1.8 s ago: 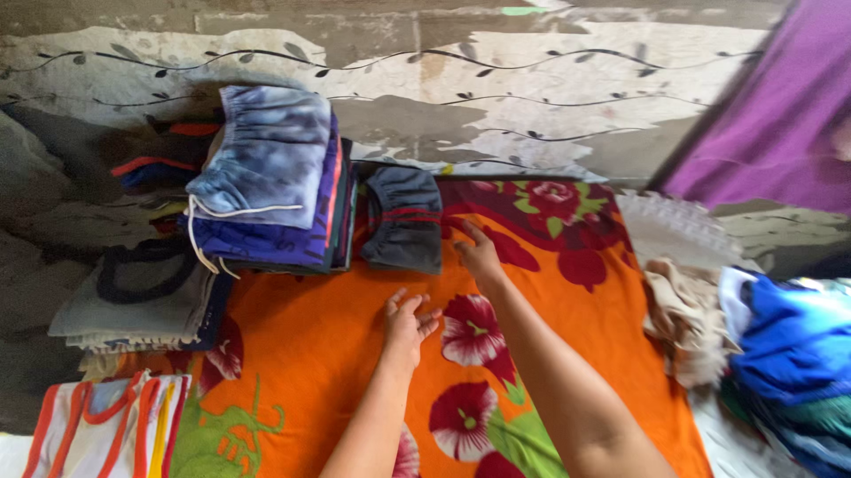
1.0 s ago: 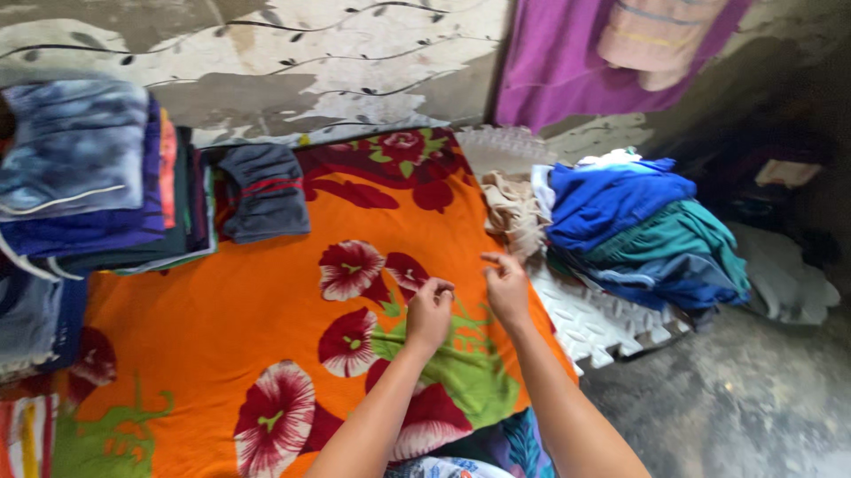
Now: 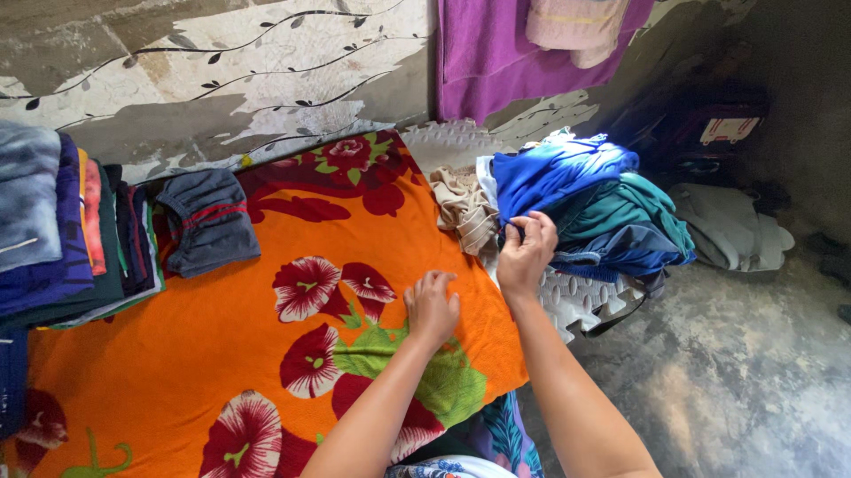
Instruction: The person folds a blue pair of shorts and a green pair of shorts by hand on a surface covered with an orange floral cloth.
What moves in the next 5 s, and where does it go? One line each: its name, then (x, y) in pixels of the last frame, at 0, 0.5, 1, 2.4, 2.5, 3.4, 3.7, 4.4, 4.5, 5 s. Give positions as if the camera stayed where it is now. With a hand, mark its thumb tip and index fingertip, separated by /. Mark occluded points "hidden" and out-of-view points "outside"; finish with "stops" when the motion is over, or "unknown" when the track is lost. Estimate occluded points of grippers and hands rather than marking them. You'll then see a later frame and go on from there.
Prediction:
royal blue shorts: (556, 175) (463, 243) (297, 298) (275, 346) (277, 345) (272, 343) (270, 349) (247, 351) (259, 362) (285, 338)
left hand: (456, 297)/(452, 277) (430, 261)/(424, 245) (296, 281)/(295, 275) (245, 341)/(242, 338) (231, 340)/(228, 338) (211, 352)/(212, 343) (281, 339)/(289, 346) (224, 346)/(264, 326) (239, 335)/(276, 321) (247, 370)/(262, 337)
right hand: (509, 227)/(515, 224) (423, 246)/(428, 240) (322, 292)/(326, 290) (278, 323)/(280, 307) (295, 323)/(289, 301) (290, 286)/(273, 302) (268, 332)/(253, 332) (255, 362)/(243, 366) (270, 329)/(263, 333) (324, 274)/(321, 281)

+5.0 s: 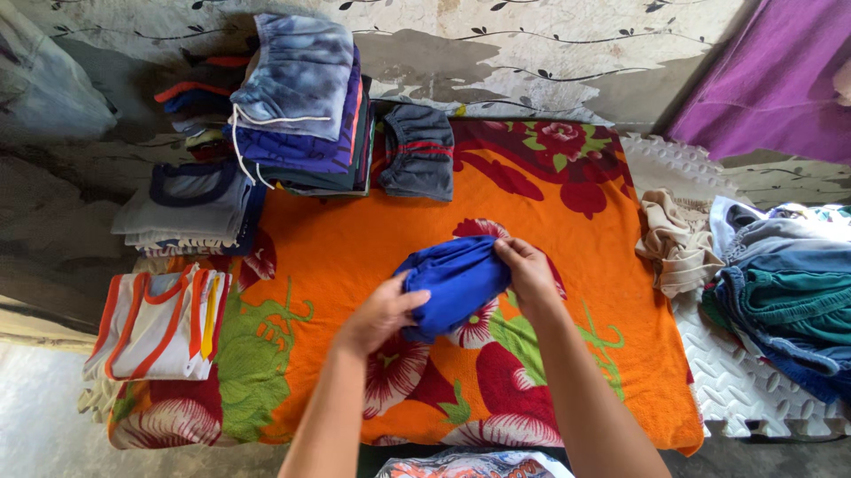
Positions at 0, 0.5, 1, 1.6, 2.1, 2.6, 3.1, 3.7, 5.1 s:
royal blue shorts: (455, 281) (423, 280) (423, 275) (424, 269) (444, 281) (449, 281) (428, 295) (443, 282) (448, 313)
left hand: (426, 294)/(439, 272) (371, 282)/(351, 267) (423, 306)/(419, 293) (394, 265)/(400, 275) (362, 260)/(370, 271) (389, 269)/(393, 263) (458, 287)/(459, 274) (445, 300)/(458, 269) (443, 238)/(462, 235)
right hand: (499, 242)/(492, 247) (487, 246)/(499, 237) (437, 298)/(434, 322) (489, 263)/(476, 269) (527, 244)/(505, 245) (515, 240)/(488, 230) (472, 278)/(435, 256) (496, 260)/(476, 229) (479, 281)/(464, 278)

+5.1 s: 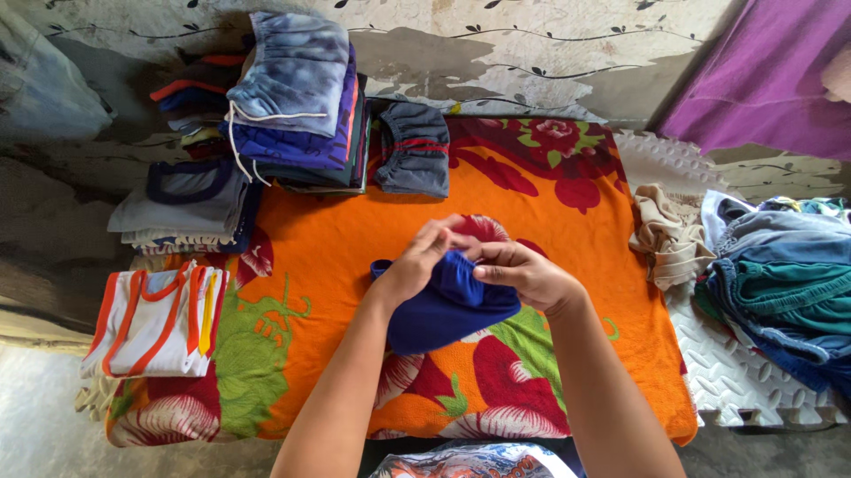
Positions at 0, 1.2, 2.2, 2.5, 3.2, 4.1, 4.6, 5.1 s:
royal blue shorts: (445, 305) (453, 288) (452, 287) (453, 283) (455, 296) (454, 243) (452, 272) (451, 272)
left hand: (441, 231)/(459, 229) (414, 249)/(409, 239) (396, 232)/(387, 230) (396, 225)/(393, 226) (394, 228)/(390, 229) (406, 301)/(399, 294) (412, 353)/(400, 330) (477, 282)/(458, 240)
right hand: (477, 274)/(461, 271) (511, 243)/(523, 235) (520, 247)/(519, 223) (532, 230)/(534, 230) (525, 233)/(528, 237) (529, 303)/(532, 290) (527, 346)/(527, 329) (515, 229)/(508, 219)

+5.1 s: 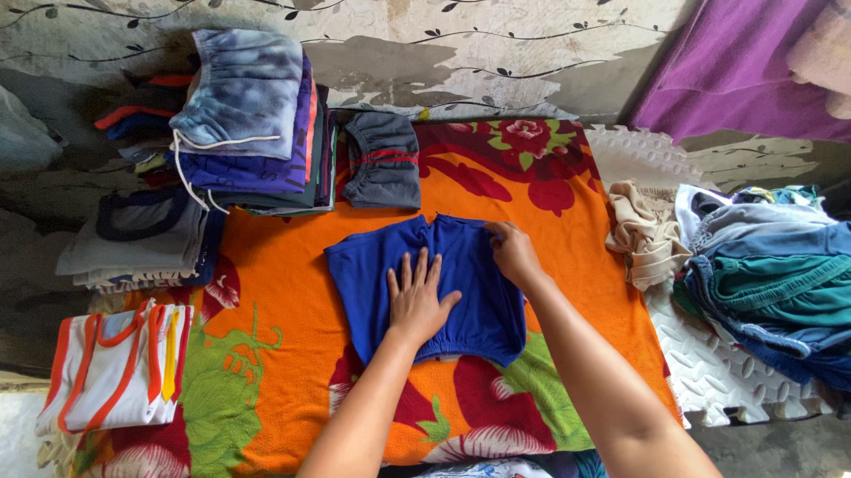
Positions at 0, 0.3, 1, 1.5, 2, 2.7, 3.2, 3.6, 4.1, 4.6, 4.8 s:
left hand: (459, 294)/(437, 252) (460, 297)/(439, 257) (460, 296)/(439, 257) (460, 296)/(439, 257) (460, 296)/(438, 257) (464, 298)/(447, 258) (433, 279)/(431, 258) (427, 360)/(420, 341) (422, 323)/(415, 320) (439, 332)/(438, 329) (454, 351)/(447, 335)
right hand: (496, 236)/(488, 225) (499, 242)/(496, 238) (503, 242)/(500, 235) (501, 240)/(498, 234) (548, 234)/(544, 230) (548, 235)/(553, 232) (501, 263)/(497, 241) (469, 320)/(474, 291) (447, 331)/(441, 315) (449, 317)/(448, 310) (447, 316)/(448, 310)

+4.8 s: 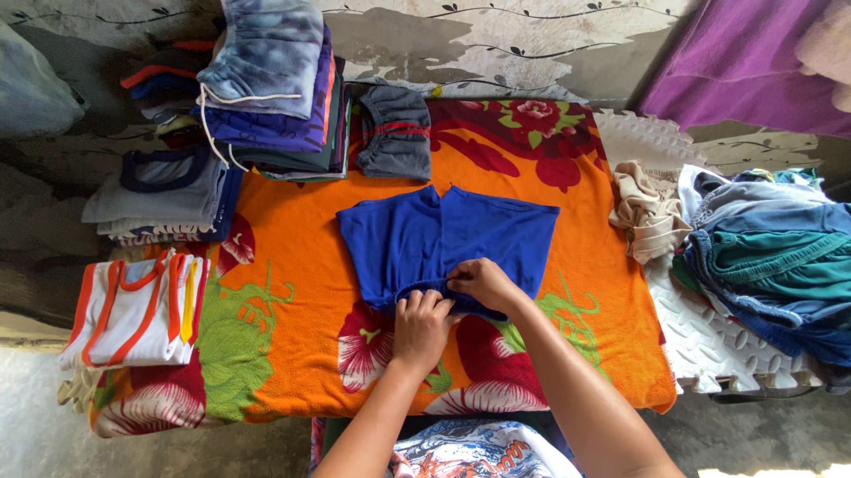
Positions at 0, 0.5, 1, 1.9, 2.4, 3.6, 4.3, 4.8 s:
royal blue shorts: (445, 248) (443, 247) (441, 236) (435, 244) (437, 278) (440, 267) (440, 241) (444, 183)
left hand: (457, 317)/(450, 303) (437, 309)/(445, 307) (393, 273)/(396, 269) (355, 219)/(357, 218) (366, 226)/(367, 227) (370, 214)/(368, 193) (377, 167)/(377, 165) (377, 229)/(379, 221)
right hand: (450, 286)/(451, 282) (461, 262)/(464, 247) (508, 218)/(498, 210) (521, 202)/(521, 202) (494, 220)/(497, 217) (522, 212)/(516, 196) (516, 176)/(514, 168) (521, 230)/(518, 230)

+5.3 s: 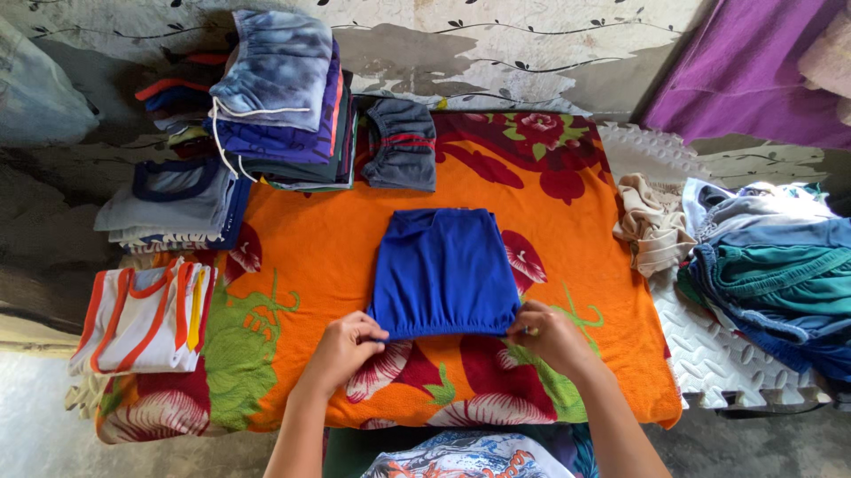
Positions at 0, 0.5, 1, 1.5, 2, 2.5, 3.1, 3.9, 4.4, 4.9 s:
royal blue shorts: (444, 272) (446, 285) (449, 292) (448, 289) (450, 282) stops
left hand: (381, 348)/(385, 337) (396, 268)/(393, 260) (407, 230)/(403, 223) (402, 226)/(397, 213) (448, 263)/(433, 227) (435, 258)/(427, 232) (445, 331)/(434, 301) (408, 364)/(409, 343) (402, 356)/(401, 343) (395, 349)/(393, 338)
right hand: (511, 340)/(511, 333) (502, 258)/(501, 251) (484, 226)/(491, 225) (492, 224)/(498, 222) (455, 256)/(471, 225) (463, 258)/(475, 230) (458, 318)/(463, 286) (505, 353)/(477, 334) (499, 351)/(494, 335) (516, 340)/(509, 323)

